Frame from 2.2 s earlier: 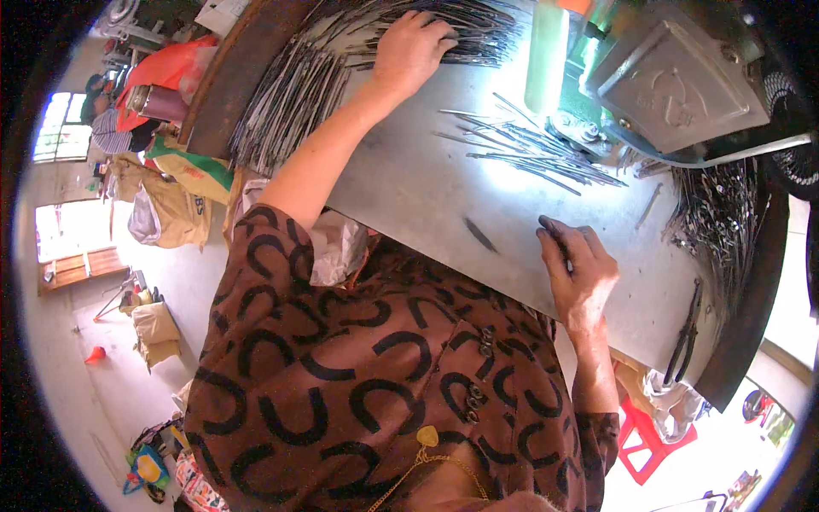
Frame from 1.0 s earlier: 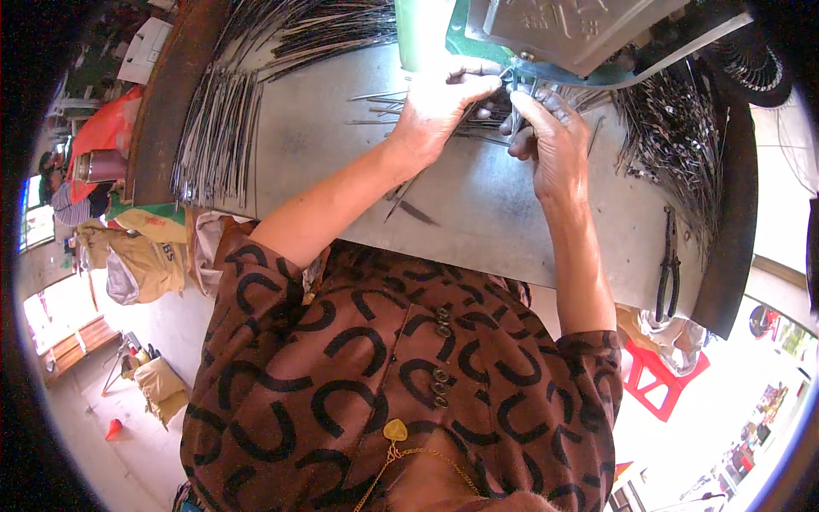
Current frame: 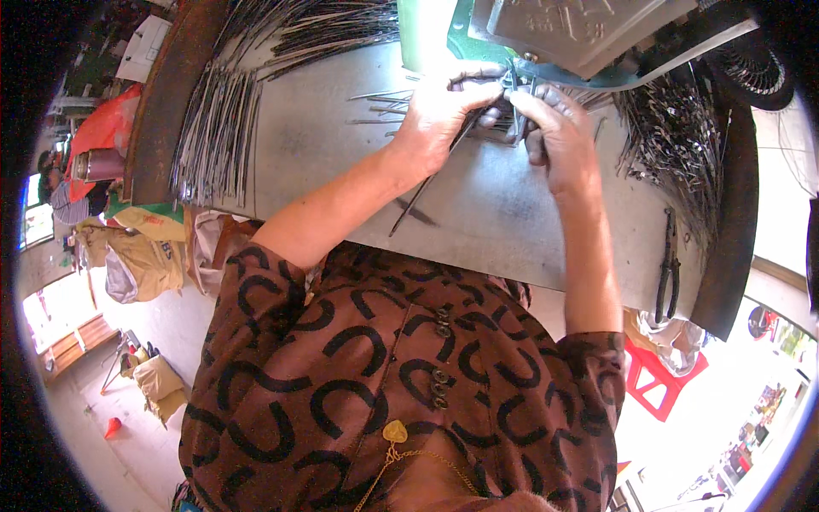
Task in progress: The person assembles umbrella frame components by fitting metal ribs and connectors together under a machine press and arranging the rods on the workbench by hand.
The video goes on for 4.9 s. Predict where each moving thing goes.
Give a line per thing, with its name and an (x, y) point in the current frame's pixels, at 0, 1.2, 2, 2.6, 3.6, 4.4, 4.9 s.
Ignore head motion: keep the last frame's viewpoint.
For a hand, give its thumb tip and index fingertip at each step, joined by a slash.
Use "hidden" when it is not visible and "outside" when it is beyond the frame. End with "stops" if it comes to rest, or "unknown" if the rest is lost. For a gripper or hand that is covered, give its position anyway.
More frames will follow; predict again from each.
long dark metal umbrella rib: (444, 156) (487, 157) (500, 169) (472, 157) (479, 161) (483, 120) (490, 80)
short metal connector strut: (516, 115) (523, 116) (527, 124) (498, 117) (509, 137) hidden hidden
left hand: (496, 89)/(503, 77) (502, 87)/(507, 76) (503, 94)/(501, 77) (483, 134)/(487, 113) (482, 166)/(485, 130) (456, 131)/(462, 105) (471, 61)/(469, 59)
right hand: (526, 93)/(517, 101) (514, 112)/(511, 119) (524, 107)/(514, 112) (497, 119)/(493, 113) (496, 129)/(511, 113) (545, 127)/(536, 124) (575, 108)/(563, 98)

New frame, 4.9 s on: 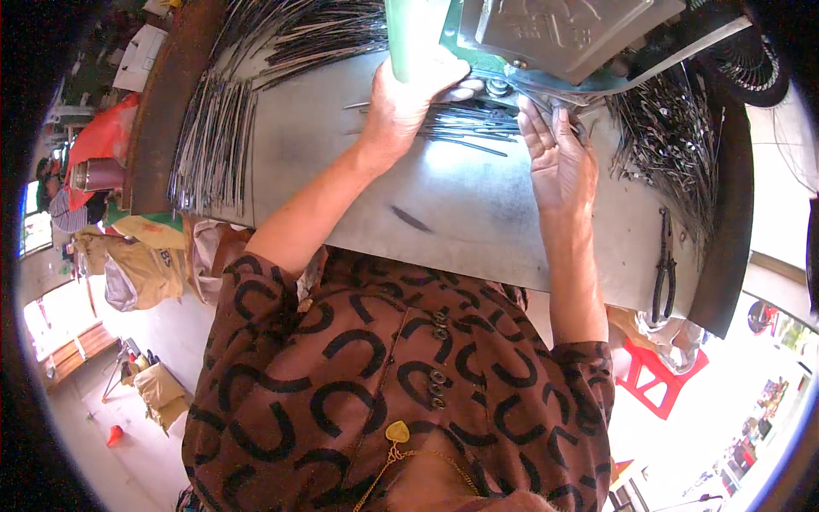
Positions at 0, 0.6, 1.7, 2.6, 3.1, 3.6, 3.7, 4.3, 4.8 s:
long dark metal umbrella rib: (480, 87) (487, 84) (427, 147) (443, 153) (443, 152) (440, 152) (439, 147) (452, 156) (491, 176)
short metal connector strut: hidden hidden (417, 119) hidden hidden hidden hidden hidden (478, 155)
left hand: (460, 69)/(459, 67) (459, 68)/(453, 59) (432, 61)/(441, 58) (494, 90)/(498, 80) (493, 92)/(496, 80) (491, 90)/(494, 80) (490, 87)/(493, 81) (479, 110)/(492, 103) (501, 105)/(495, 101)
right hand: (565, 112)/(554, 102) (570, 98)/(554, 89) (654, 172)/(659, 164) (510, 94)/(505, 96) (514, 93)/(506, 94) (513, 94)/(506, 97) (513, 93)/(506, 96) (510, 102)/(505, 109) (518, 111)/(506, 113)

